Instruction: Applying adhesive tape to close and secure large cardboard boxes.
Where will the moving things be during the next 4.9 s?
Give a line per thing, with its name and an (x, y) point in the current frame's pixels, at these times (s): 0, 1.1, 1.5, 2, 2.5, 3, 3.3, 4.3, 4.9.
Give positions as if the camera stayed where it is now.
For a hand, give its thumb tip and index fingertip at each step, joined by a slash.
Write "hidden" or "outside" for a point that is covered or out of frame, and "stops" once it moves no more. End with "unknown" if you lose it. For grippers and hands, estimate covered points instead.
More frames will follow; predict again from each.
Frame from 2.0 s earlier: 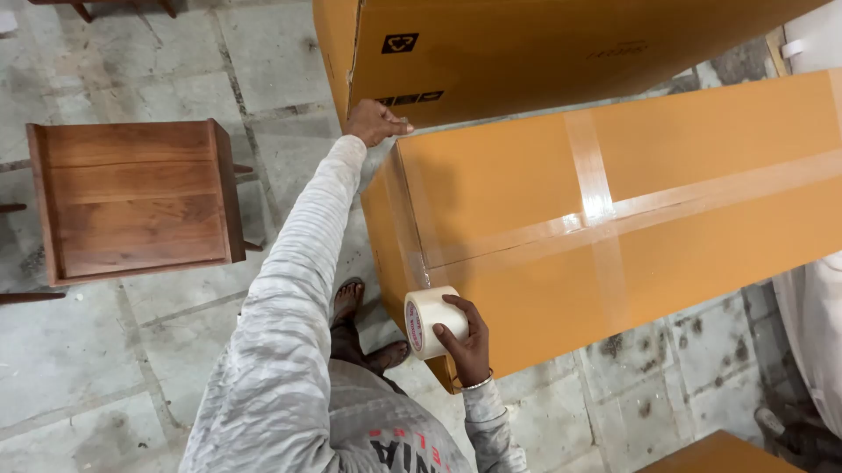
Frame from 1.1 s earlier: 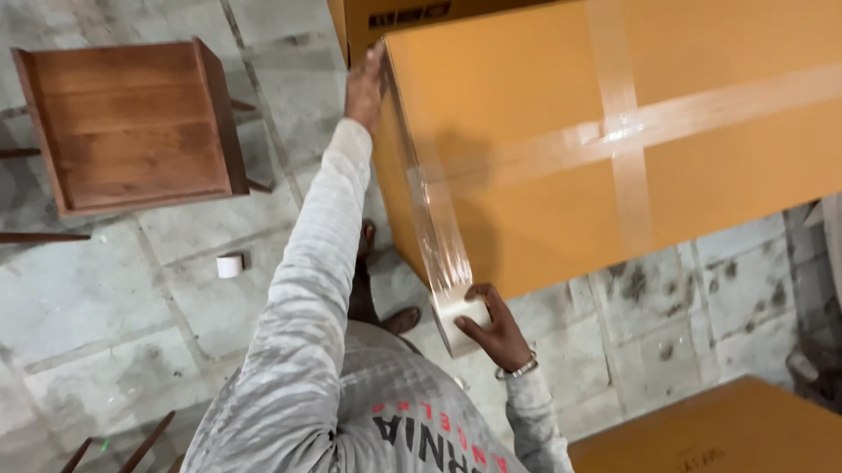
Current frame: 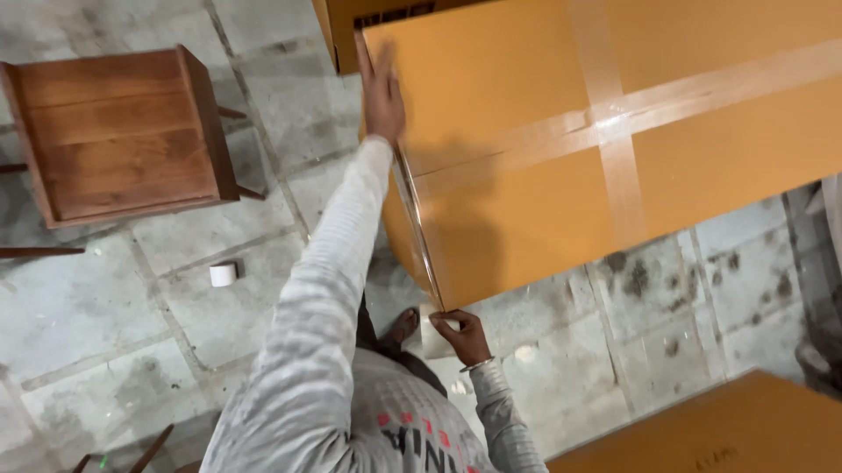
roll of clear packing tape: (438, 334) (461, 362) (526, 360) (531, 275) (529, 261) (539, 266) (538, 254) (579, 389) (485, 249)
left hand: (392, 67)/(391, 39) (453, 314)/(447, 312) (471, 315)/(465, 293) (427, 270)/(436, 267) (423, 176)/(389, 156) (376, 25)/(385, 28) (385, 47)/(352, 25) (603, 375)/(593, 367) (458, 224)/(465, 225)
right hand: (435, 324)/(433, 320) (441, 358)/(435, 351) (538, 356)/(527, 341) (498, 283)/(494, 273) (500, 272)/(497, 257) (508, 287)/(508, 267) (505, 277)/(506, 262) (574, 403)/(623, 381) (480, 278)/(537, 224)

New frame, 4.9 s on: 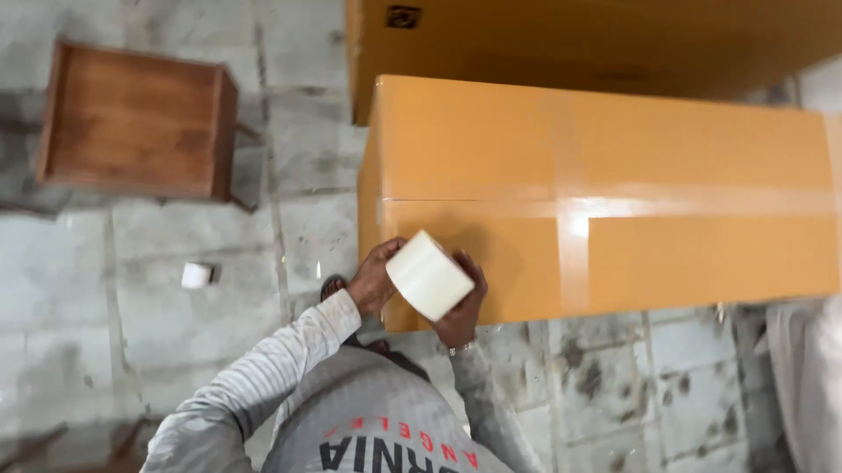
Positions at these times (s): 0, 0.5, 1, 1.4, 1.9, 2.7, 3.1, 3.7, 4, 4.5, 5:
roll of clear packing tape: (429, 276) (393, 186) (352, 237) (355, 254) (355, 251) (365, 213) (371, 86) (408, 24) (424, 28) (444, 39) (433, 54)
left hand: (410, 249)/(416, 252) (291, 265)/(296, 273) (385, 336)/(381, 342) (414, 330)/(411, 337) (419, 313)/(407, 318) (424, 279)/(374, 295) (433, 286)/(376, 297) (436, 292)/(384, 297) (437, 298)/(385, 298) (434, 277)/(395, 263) (418, 79)/(389, 71)
right hand: (418, 302)/(477, 264) (421, 185)/(385, 145) (342, 229)/(320, 238) (342, 246)/(325, 258) (349, 239)/(325, 253) (357, 211)/(328, 219) (359, 87)/(340, 87) (383, 15)/(382, 21) (402, 6)/(402, 15) (446, 5)/(438, 25) (443, 32)/(438, 41)

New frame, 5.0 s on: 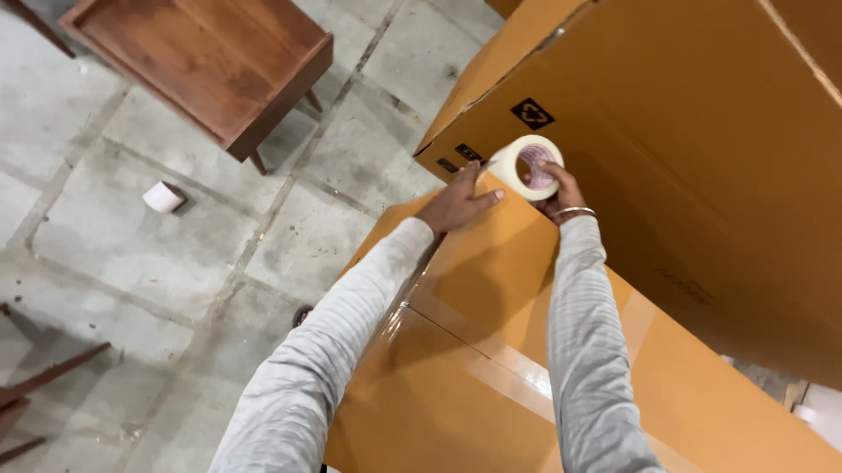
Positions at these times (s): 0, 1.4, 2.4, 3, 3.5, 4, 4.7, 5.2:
roll of clear packing tape: (528, 168) (731, 301) outside outside outside outside outside outside
left hand: (500, 190)/(476, 158) outside outside unknown
right hand: (552, 158)/(541, 160) (751, 309)/(740, 297) outside outside outside outside outside outside

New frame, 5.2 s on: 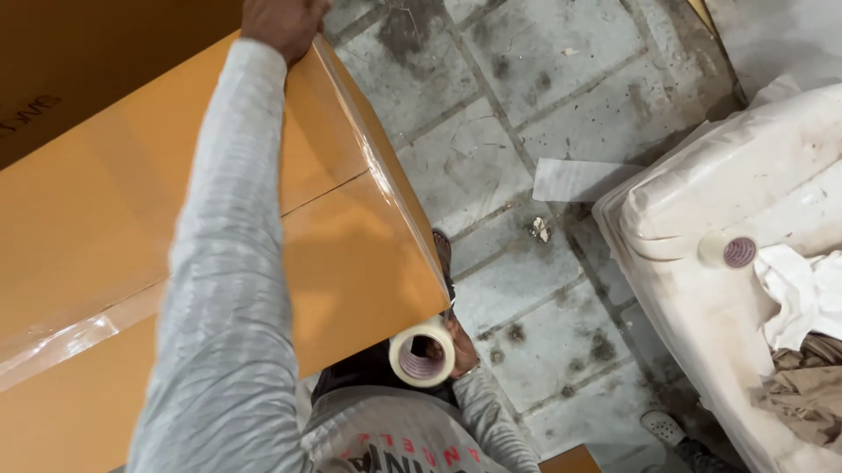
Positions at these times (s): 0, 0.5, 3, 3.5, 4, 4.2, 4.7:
roll of clear packing tape: (422, 353) (419, 339) hidden outside outside outside outside
left hand: (328, 8)/(309, 31) (448, 294)/(421, 279) outside outside outside outside outside
right hand: (453, 325)/(445, 327) (455, 308)/(440, 310) unknown

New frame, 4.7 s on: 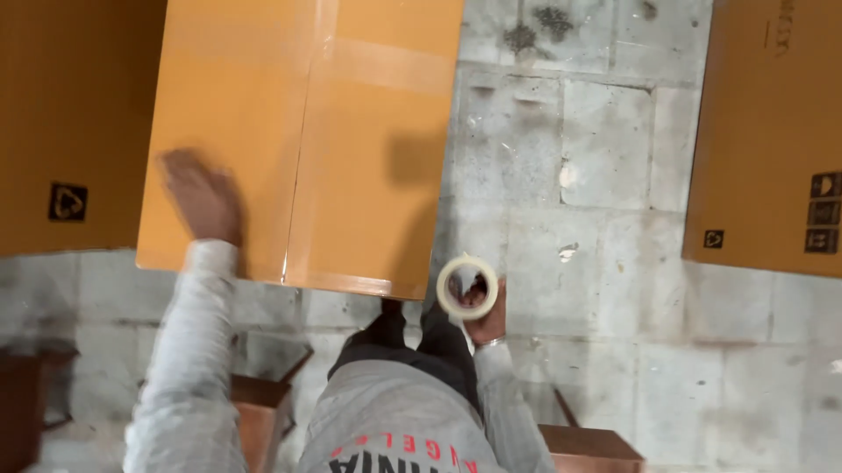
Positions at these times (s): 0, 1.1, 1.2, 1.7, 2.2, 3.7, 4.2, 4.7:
roll of clear packing tape: (467, 288) (363, 332) (363, 321) (353, 340) (403, 379) hidden (572, 259) (448, 11)
left hand: (221, 171)/(184, 151) (430, 211)/(428, 184) (446, 249)/(451, 232) (425, 316)/(430, 305) (384, 301)/(398, 284) (427, 82)/(430, 56) (438, 56)/(442, 29) outside
right hand: (505, 279)/(480, 279) (401, 317)/(380, 328) (402, 318)/(382, 316) (390, 323)/(377, 311) (421, 364)/(414, 356) unknown

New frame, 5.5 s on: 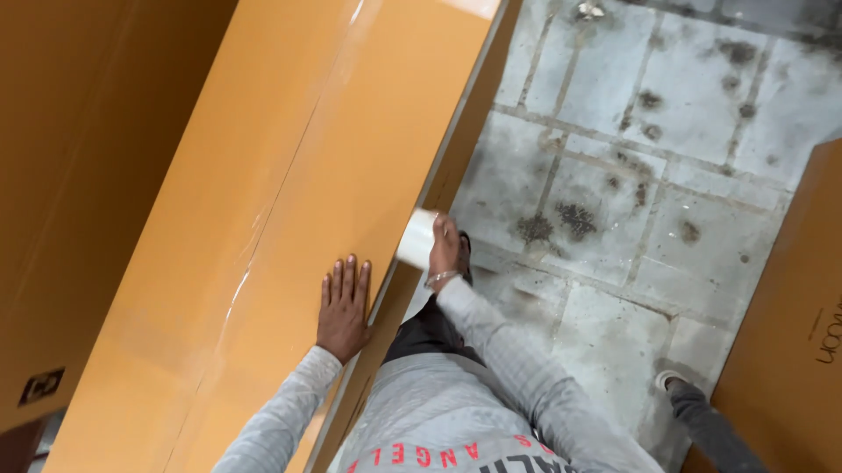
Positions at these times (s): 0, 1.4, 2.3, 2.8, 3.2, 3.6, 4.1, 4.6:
roll of clear packing tape: (422, 239) outside outside outside outside outside outside outside
left hand: (373, 324)/(364, 265) outside outside outside outside outside outside outside
right hand: (441, 220)/(435, 217) outside outside outside outside outside outside outside

